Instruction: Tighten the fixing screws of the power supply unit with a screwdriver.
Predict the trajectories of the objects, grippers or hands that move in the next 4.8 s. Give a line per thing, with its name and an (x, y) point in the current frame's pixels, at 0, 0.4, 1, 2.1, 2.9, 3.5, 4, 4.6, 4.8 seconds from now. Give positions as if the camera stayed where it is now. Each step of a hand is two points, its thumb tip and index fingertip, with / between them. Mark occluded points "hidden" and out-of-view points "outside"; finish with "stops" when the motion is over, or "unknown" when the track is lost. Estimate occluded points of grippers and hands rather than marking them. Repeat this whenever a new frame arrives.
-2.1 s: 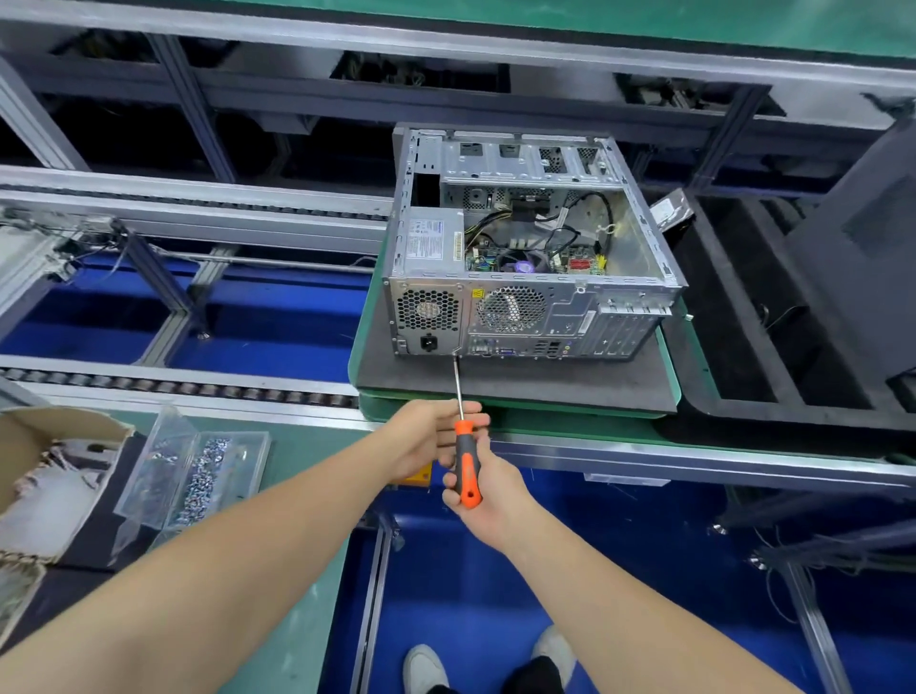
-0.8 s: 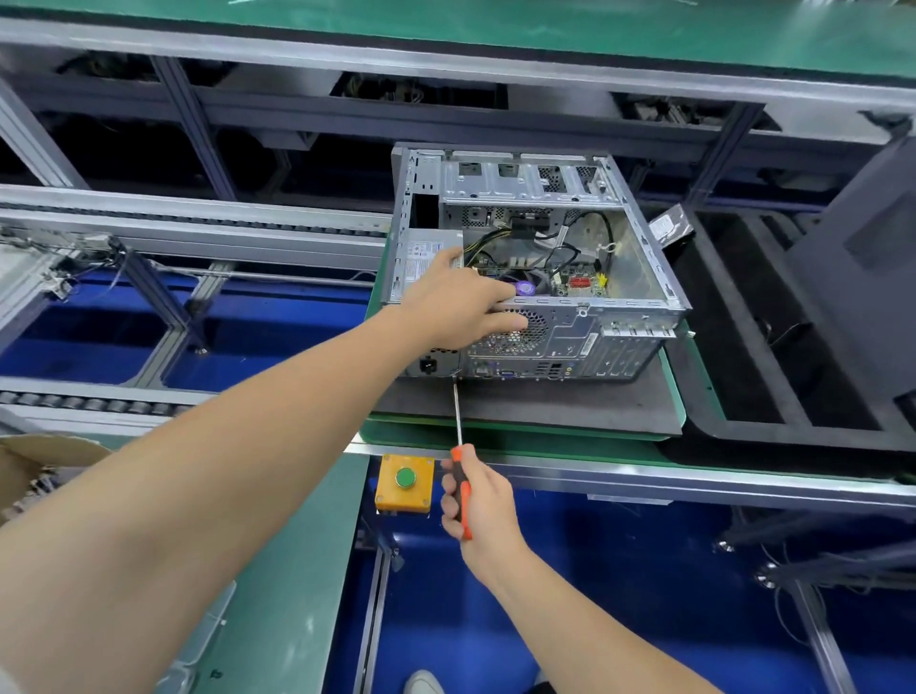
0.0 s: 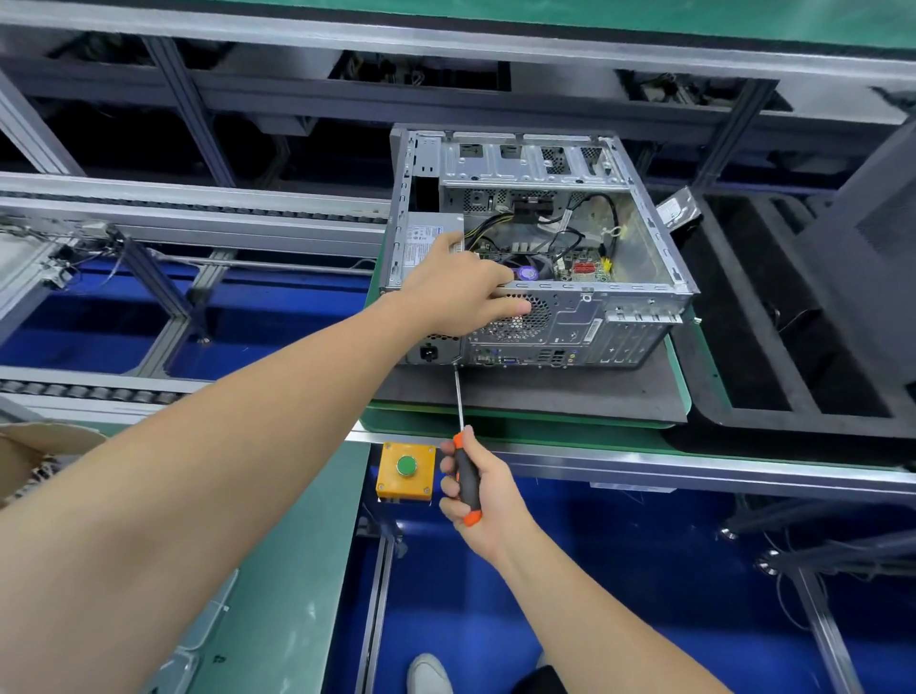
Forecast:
orange and black screwdriver: (465, 461) (465, 440) (464, 447) (453, 465) (462, 420) (464, 444) (500, 470) (785, 337) (840, 302)
left hand: (529, 297)/(481, 299) (530, 298)/(481, 300) (531, 296)/(481, 301) (530, 298)/(482, 303) (531, 297)/(477, 304) (531, 299)/(479, 303) (531, 301)/(475, 305) (713, 276)/(737, 275) (754, 269)/(776, 273)
right hand: (455, 433)/(442, 455) (458, 433)/(455, 461) (455, 425)/(457, 457) (448, 434)/(432, 456) (464, 424)/(460, 462) (483, 418)/(459, 455) (509, 428)/(485, 474) (814, 298)/(762, 335) (815, 292)/(813, 309)

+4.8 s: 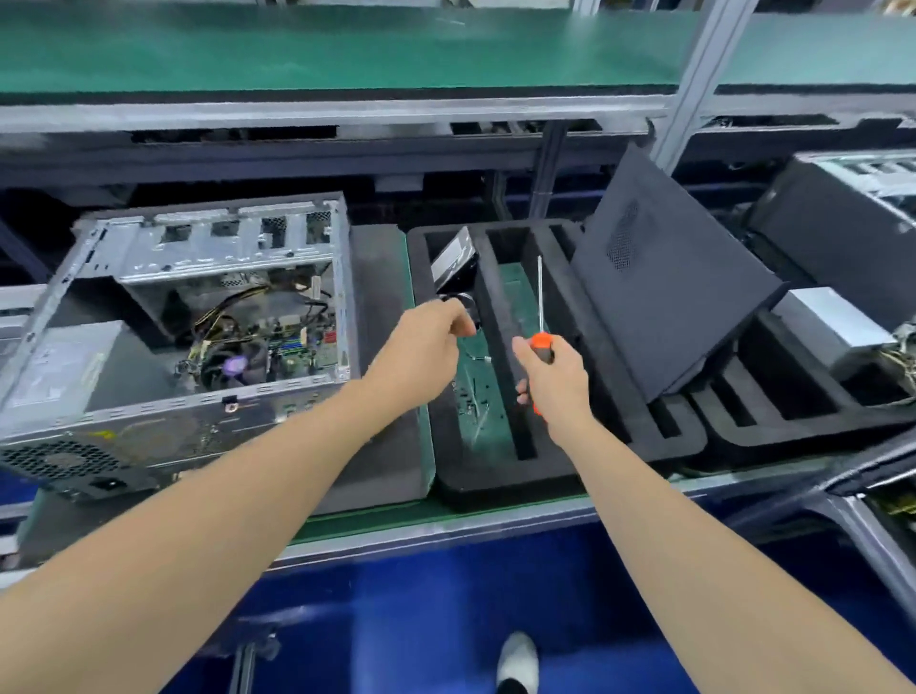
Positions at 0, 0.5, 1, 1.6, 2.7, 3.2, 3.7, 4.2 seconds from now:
orange and black screwdriver: (542, 345) (531, 332) (526, 336) (527, 322) (67, 441) (9, 549) (35, 676) (37, 657)
small silver screw: hidden hidden hidden hidden outside outside (19, 534) (17, 516)
left hand: (439, 332)/(466, 331) (456, 365)/(463, 361) (465, 396)/(475, 392) (490, 311)/(487, 311) outside outside/(20, 475) (75, 527)/(84, 526) (73, 519)/(89, 499)
right hand: (519, 338)/(524, 354) (515, 358)/(528, 337) (511, 360)/(525, 341) (513, 324)/(516, 322) (21, 436)/(46, 431) (17, 564)/(19, 581) (25, 617)/(15, 638) (28, 596)/(20, 617)

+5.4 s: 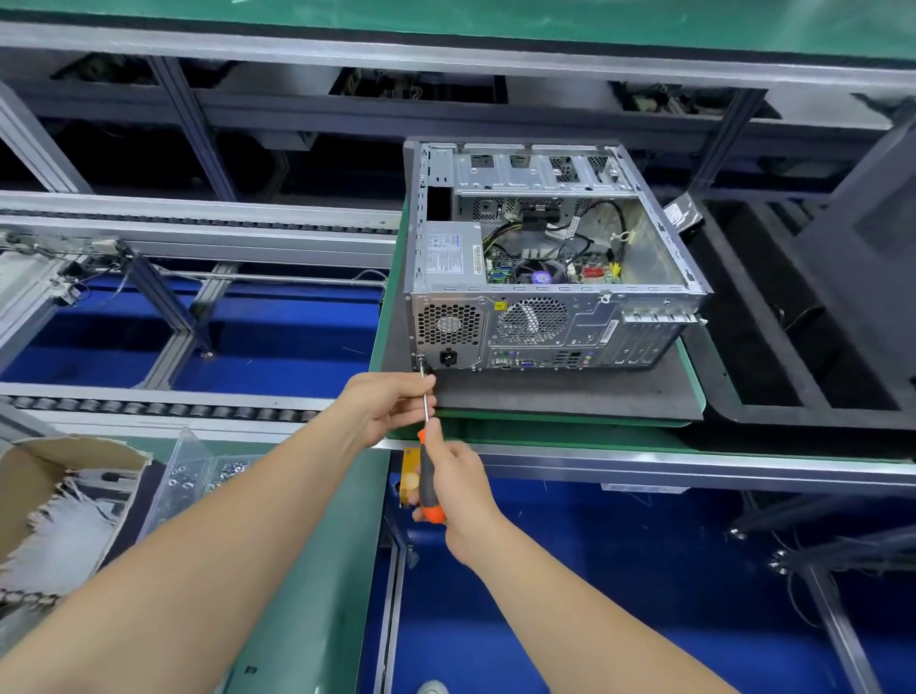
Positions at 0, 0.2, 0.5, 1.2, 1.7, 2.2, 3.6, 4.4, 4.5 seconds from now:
orange and black screwdriver: (426, 455) (437, 435) (431, 457) (437, 446) (440, 433) (435, 444) (438, 440) (458, 451) (487, 438)
left hand: (433, 385)/(429, 387) (443, 374)/(428, 379) (424, 392)/(443, 383) (429, 377)/(451, 373) (427, 382)/(437, 373) (428, 382)/(430, 370) (427, 371)/(438, 361) (454, 362)/(479, 369) (492, 356)/(518, 369)
right hand: (426, 422)/(417, 454) (419, 430)/(426, 446) (426, 424)/(408, 451) (448, 426)/(417, 453) (431, 434)/(454, 447) (437, 441)/(412, 453) (443, 419)/(422, 445) (464, 420)/(443, 457) (491, 410)/(470, 441)

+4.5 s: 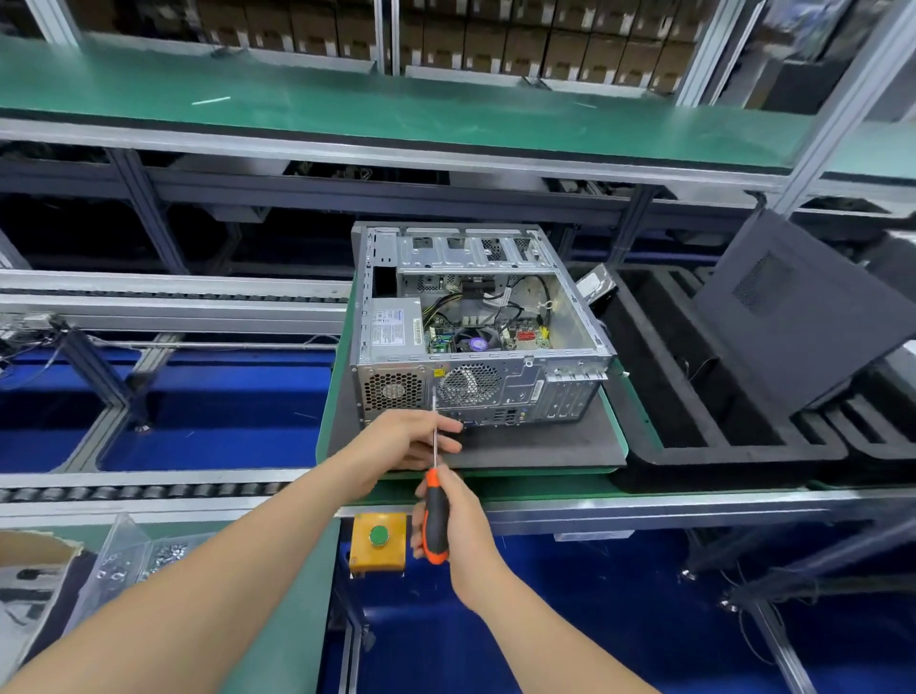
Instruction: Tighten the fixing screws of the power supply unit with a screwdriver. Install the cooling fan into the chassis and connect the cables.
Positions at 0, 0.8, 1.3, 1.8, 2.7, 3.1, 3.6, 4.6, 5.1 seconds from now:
orange and black screwdriver: (435, 497) (631, 338) (611, 340) (581, 380) (586, 389) stops
open metal computer case: (474, 326) (483, 311) (469, 306) stops
black cooling fan with cable: hidden (604, 326) (604, 326) (604, 326) (604, 326) (604, 326) (591, 326) (683, 250) (670, 228)
left hand: (434, 418)/(458, 429) (574, 330)/(528, 366) (542, 331)/(512, 352) (528, 336)/(514, 339) (696, 319)/(700, 327) (610, 272)/(628, 275) (567, 276)/(586, 282) (676, 230)/(678, 218) (658, 227)/(657, 213)
right hand: (435, 468)/(416, 500) (606, 329)/(611, 348) (601, 337)/(595, 346) (571, 368)/(582, 373) (777, 347)/(772, 350) (724, 313)/(719, 315) (609, 334)/(597, 318) (703, 258)/(671, 245) (711, 229)/(680, 227)

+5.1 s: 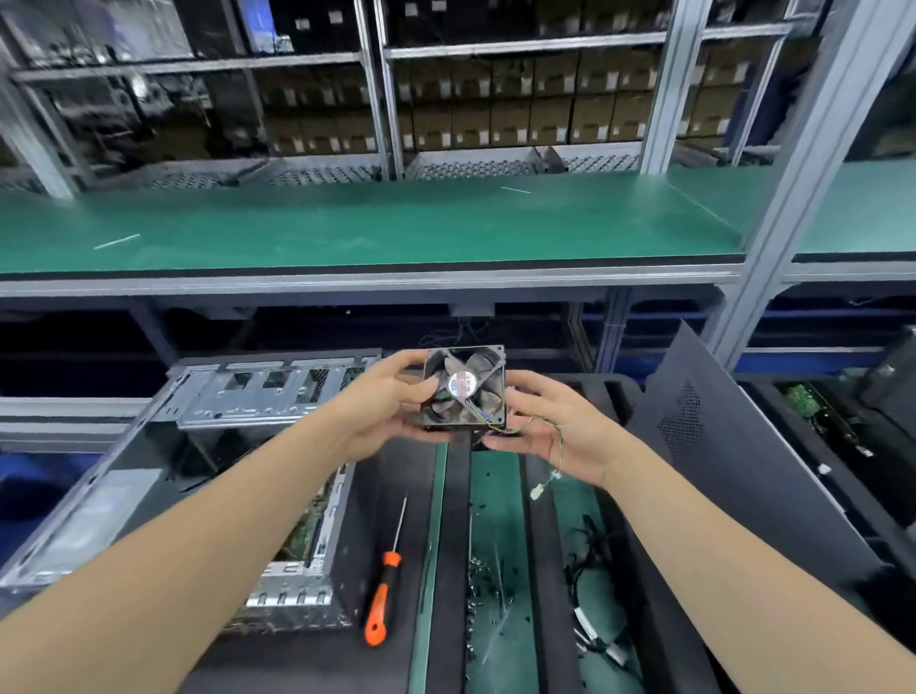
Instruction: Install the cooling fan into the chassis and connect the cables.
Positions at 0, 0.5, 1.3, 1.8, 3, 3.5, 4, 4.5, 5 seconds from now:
black cooling fan with cable: (464, 386) (322, 389) (187, 462) (188, 546) (197, 491) (194, 442) (205, 414) (220, 450) (236, 469)
left hand: (440, 388)/(449, 366) (298, 400)/(305, 365) (168, 449)/(177, 437) (164, 528)/(169, 520) (216, 456)/(208, 464) (196, 409)/(195, 419) (206, 378)/(210, 398) (221, 411)/(222, 425) (238, 437)/(236, 443)
right hand: (502, 395)/(484, 382) (359, 441)/(359, 452) (223, 507)/(253, 534) (247, 543)/(263, 556) (258, 512)/(258, 508) (264, 528)/(257, 529) (235, 525)/(233, 528) (245, 572)/(240, 568) (265, 555)/(256, 550)

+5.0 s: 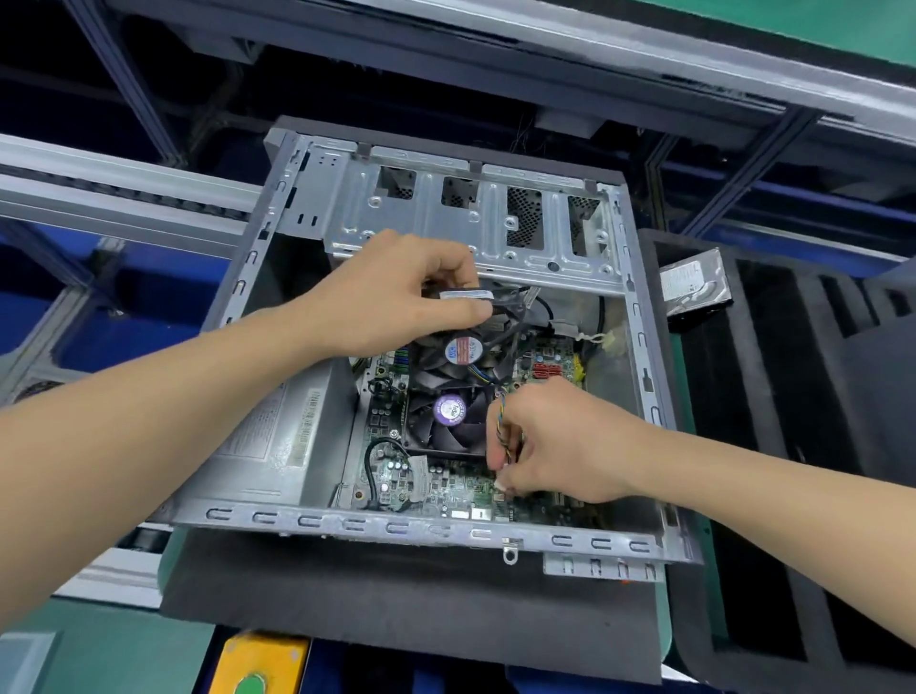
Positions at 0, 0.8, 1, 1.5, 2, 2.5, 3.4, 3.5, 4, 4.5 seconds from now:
right hand: (502, 473)/(499, 469) (507, 486)/(510, 457) (506, 489)/(510, 454) (506, 488)/(509, 461) (502, 492)/(508, 465) (494, 507)/(506, 465) (517, 488)/(514, 443) stops

